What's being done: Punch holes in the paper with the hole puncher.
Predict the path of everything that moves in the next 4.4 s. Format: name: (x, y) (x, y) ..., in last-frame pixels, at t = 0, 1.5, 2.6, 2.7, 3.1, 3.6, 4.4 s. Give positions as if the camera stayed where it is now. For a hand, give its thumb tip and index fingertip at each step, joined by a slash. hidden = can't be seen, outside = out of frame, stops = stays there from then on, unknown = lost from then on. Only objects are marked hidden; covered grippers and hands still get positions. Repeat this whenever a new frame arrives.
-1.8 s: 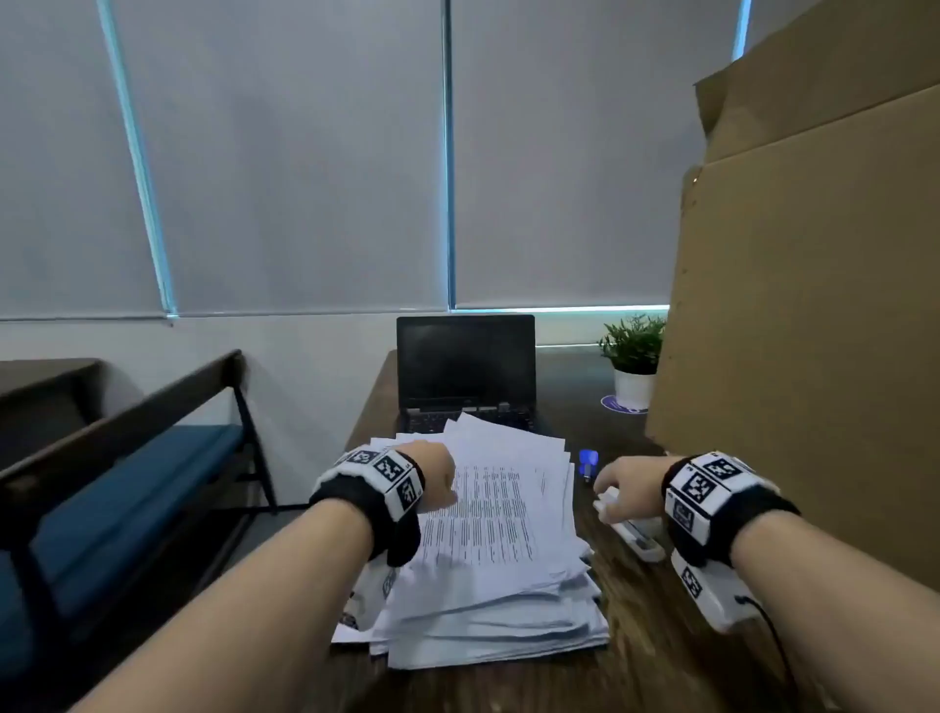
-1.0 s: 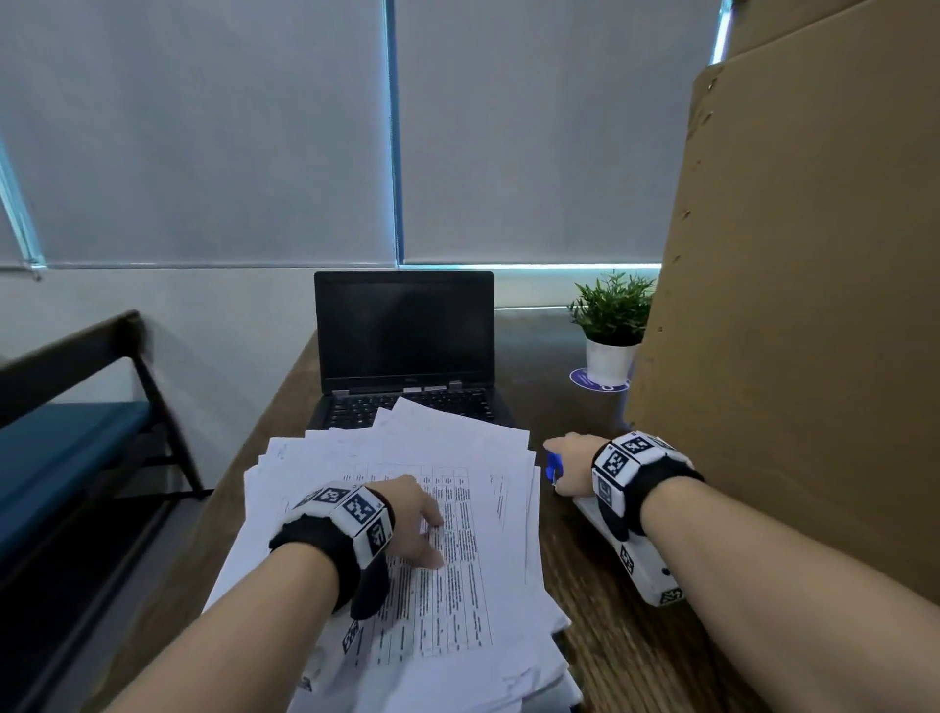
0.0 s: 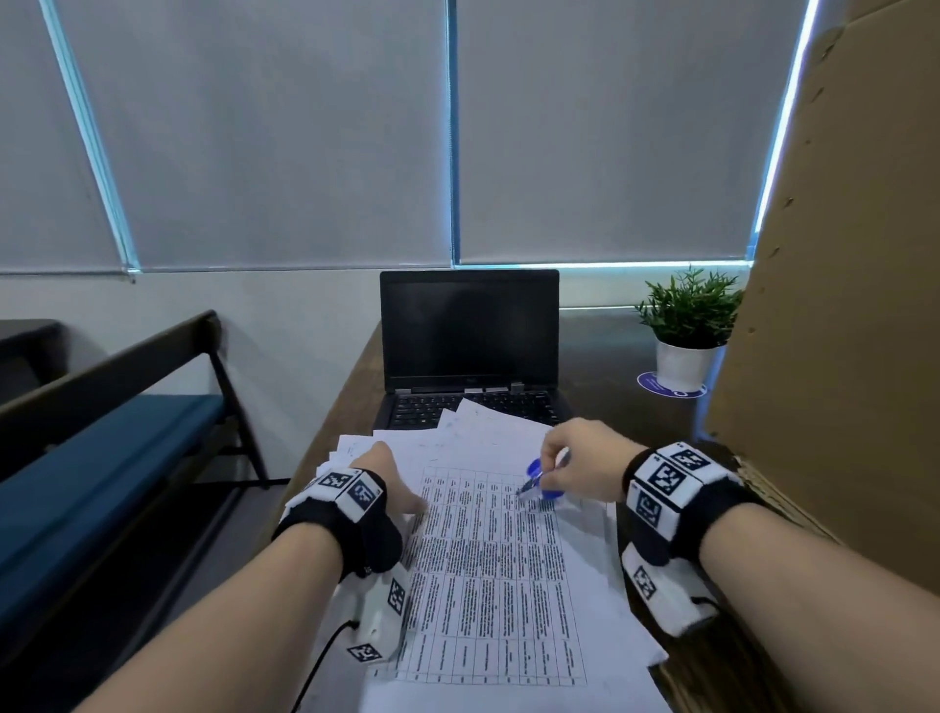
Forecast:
small blue puncher: (542, 478) (535, 517) (550, 517) (531, 481) (512, 470) (513, 466) (534, 460)
set of printed sheets: (488, 566) (516, 612) (532, 622) (530, 619) (530, 624) stops
left hand: (434, 509)/(387, 466) (428, 510)/(451, 498) (458, 490)/(465, 491) (458, 486)/(469, 483) (475, 479)/(487, 487) (483, 469)/(498, 483) (492, 469)/(508, 481)
right hand: (543, 479)/(547, 477) (526, 534)/(532, 506) (540, 539)/(540, 498) (523, 500)/(522, 463) (494, 478)/(503, 459) (501, 475)/(496, 449) (531, 458)/(519, 451)

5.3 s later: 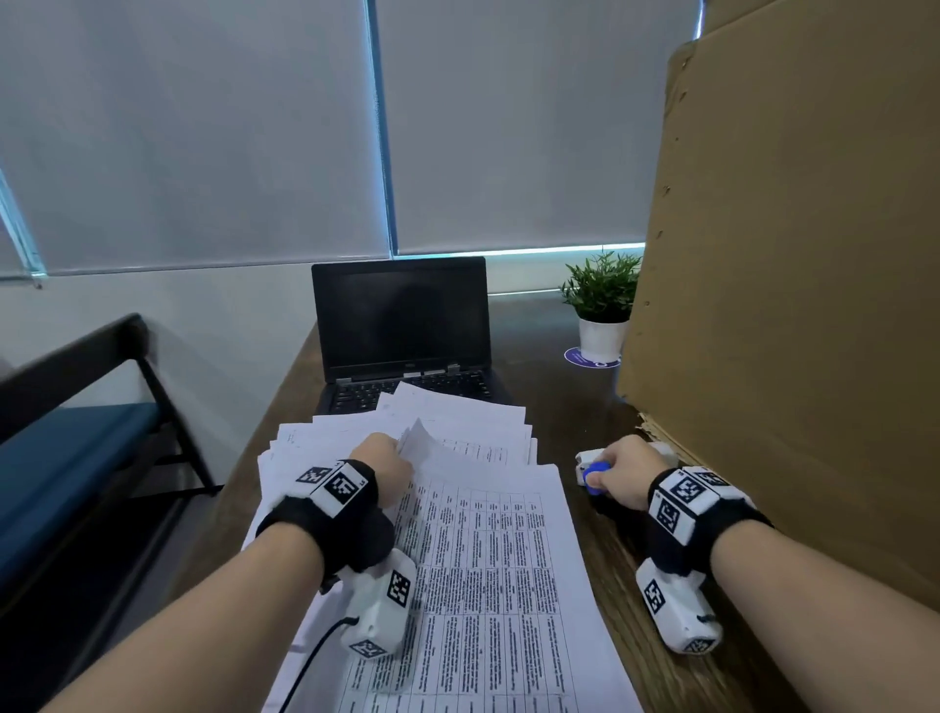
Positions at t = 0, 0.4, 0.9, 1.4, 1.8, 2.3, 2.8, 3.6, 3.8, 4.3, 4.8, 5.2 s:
small blue puncher: (596, 476) (588, 501) hidden hidden hidden hidden (616, 490) stops
set of printed sheets: (477, 581) (456, 572) (427, 499) (402, 400) (424, 395) (431, 402) (435, 401) (496, 400) (515, 401) (513, 396) (549, 404) (556, 410)
white stapler: (624, 460) (624, 460) (624, 460) (624, 460) (624, 460) (624, 460) (624, 460) (624, 460) (624, 460) (604, 462) (643, 482) (650, 482)
left hand: (401, 464)/(399, 473) (384, 456)/(381, 456) (337, 351)/(335, 336) (307, 314)/(266, 309) (351, 343)/(302, 327) (341, 349)/(337, 341) (369, 501)/(377, 486) (434, 410)/(437, 415) (464, 404)/(469, 411) (460, 410)/(459, 403) (495, 418)/(503, 415) (475, 411)/(481, 412)
right hand: (588, 477)/(600, 473) (588, 514)/(589, 489) (507, 423)/(512, 399) (484, 371)/(491, 326) (506, 373)/(521, 326) (526, 368)/(520, 352) (536, 516)/(518, 491) (580, 415)/(569, 411) (586, 410)/(581, 407) (586, 448)/(595, 422) (633, 460)/(632, 441) (594, 486)/(594, 461)

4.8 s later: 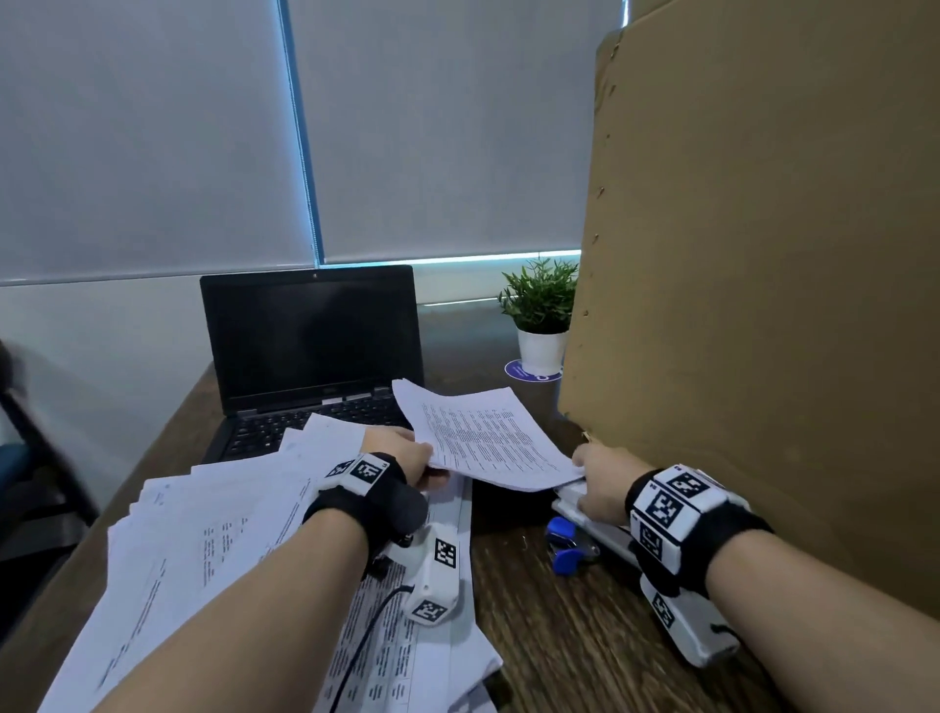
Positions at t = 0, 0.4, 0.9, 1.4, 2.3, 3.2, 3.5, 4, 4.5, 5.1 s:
small blue puncher: (566, 545) (566, 545) (520, 513) (483, 573) (399, 569) (256, 474) (261, 471) (259, 478) (256, 470) (290, 480)
set of printed sheets: (385, 625) (385, 625) (375, 568) (391, 572) (317, 601) (332, 638) (342, 634) (339, 633) (333, 637) (323, 636)
left hand: (424, 453)/(433, 450) (401, 446)/(409, 447) (347, 541)/(298, 527) (309, 568)/(260, 555) (149, 578)/(184, 496) (186, 560)/(237, 525) (241, 486)/(262, 489) (249, 457)/(265, 470) (237, 462)/(262, 475) (238, 483)/(254, 498)
right hand: (583, 492)/(580, 468) (540, 532)/(540, 499) (504, 541)/(498, 490) (481, 598)/(472, 554) (393, 595)/(393, 533) (267, 486)/(280, 452) (280, 469)/(289, 442) (281, 472)/(288, 445) (285, 478)/(272, 428) (313, 458)/(297, 474)

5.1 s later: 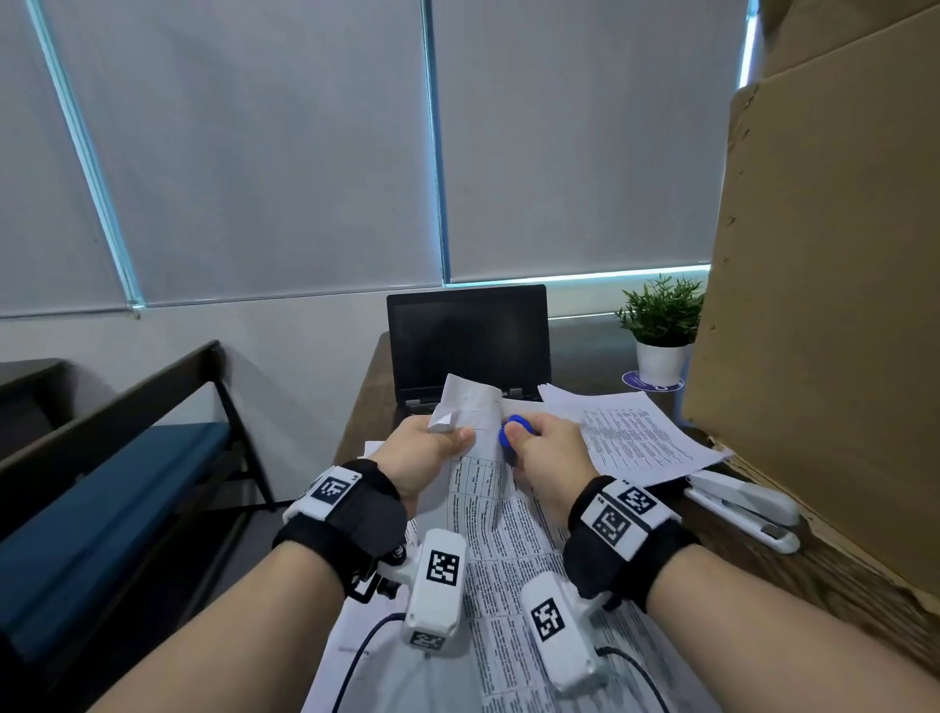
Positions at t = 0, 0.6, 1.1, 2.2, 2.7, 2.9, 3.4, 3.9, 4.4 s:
small blue puncher: (513, 432) (539, 435) (658, 528) (495, 445) (504, 439) (506, 448) (545, 467) (657, 541) hidden
set of printed sheets: (496, 566) (495, 583) (528, 590) (519, 595) (513, 595) (510, 596) (517, 596) (532, 607) (529, 603)
left hand: (471, 434)/(484, 444) (460, 440)/(469, 448) (472, 445)/(469, 470) (478, 440)/(483, 456) (474, 443)/(483, 459) (473, 445)/(482, 458) (465, 448)/(470, 458) (441, 485)/(444, 420) (441, 497)/(435, 470)
right hand: (508, 426)/(498, 435) (542, 424)/(528, 432) (650, 529)/(667, 526) (484, 453)/(487, 430) (499, 441)/(499, 432) (500, 440)/(497, 454) (540, 461)/(539, 475) (649, 551)/(662, 527) (621, 528)/(612, 491)

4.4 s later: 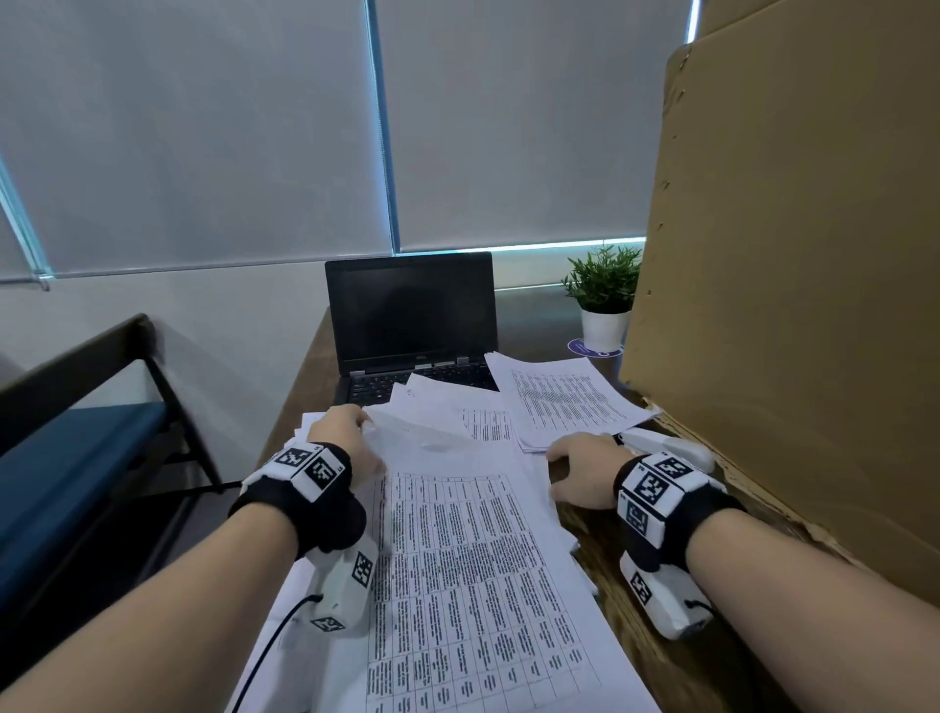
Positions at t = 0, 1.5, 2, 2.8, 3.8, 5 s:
small blue puncher: hidden hidden (612, 490) (612, 490) (517, 466) (466, 381)
set of printed sheets: (463, 559) (386, 398) (543, 366) (584, 389) stops
left hand: (377, 463)/(370, 437) (344, 495)/(348, 491) (457, 399)/(442, 403) (440, 463)/(422, 453) (389, 460)/(404, 427) (430, 371)/(450, 398)
right hand: (553, 483)/(547, 449) (504, 470)/(511, 453) (604, 394)/(609, 409) (574, 470)/(571, 456) (511, 488)/(508, 459) (457, 394)/(461, 375)

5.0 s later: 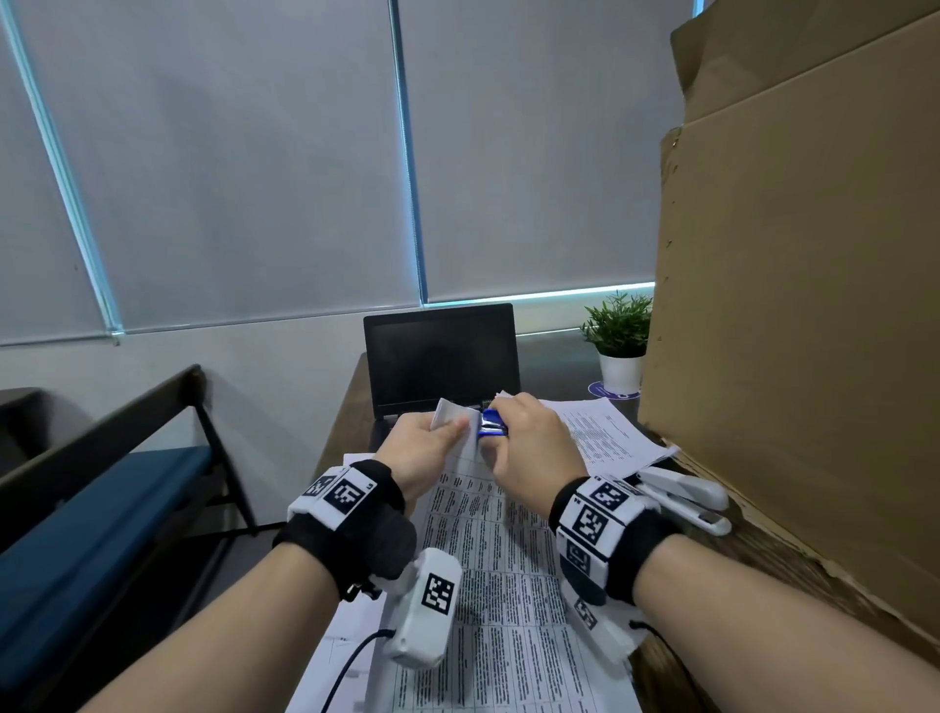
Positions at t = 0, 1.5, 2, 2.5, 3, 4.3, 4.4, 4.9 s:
small blue puncher: (492, 423) (618, 533) (616, 538) (619, 528) stops
set of printed sheets: (496, 581) (508, 593) (506, 597) (498, 590) (497, 584) (457, 410) (461, 407) (551, 415)
left hand: (462, 415)/(478, 438) (445, 475)/(448, 475) (453, 475)/(445, 474) (422, 468)/(406, 469) (414, 493)/(404, 490) (410, 488)/(393, 481) (412, 517)/(409, 518) (508, 448)/(503, 443)
right hand: (485, 435)/(487, 419) (605, 527)/(631, 529) (614, 551)/(617, 532) (565, 479)/(567, 464) (567, 471)/(580, 459) (539, 528)/(538, 499) (553, 526)/(542, 517) (639, 442)/(625, 433)

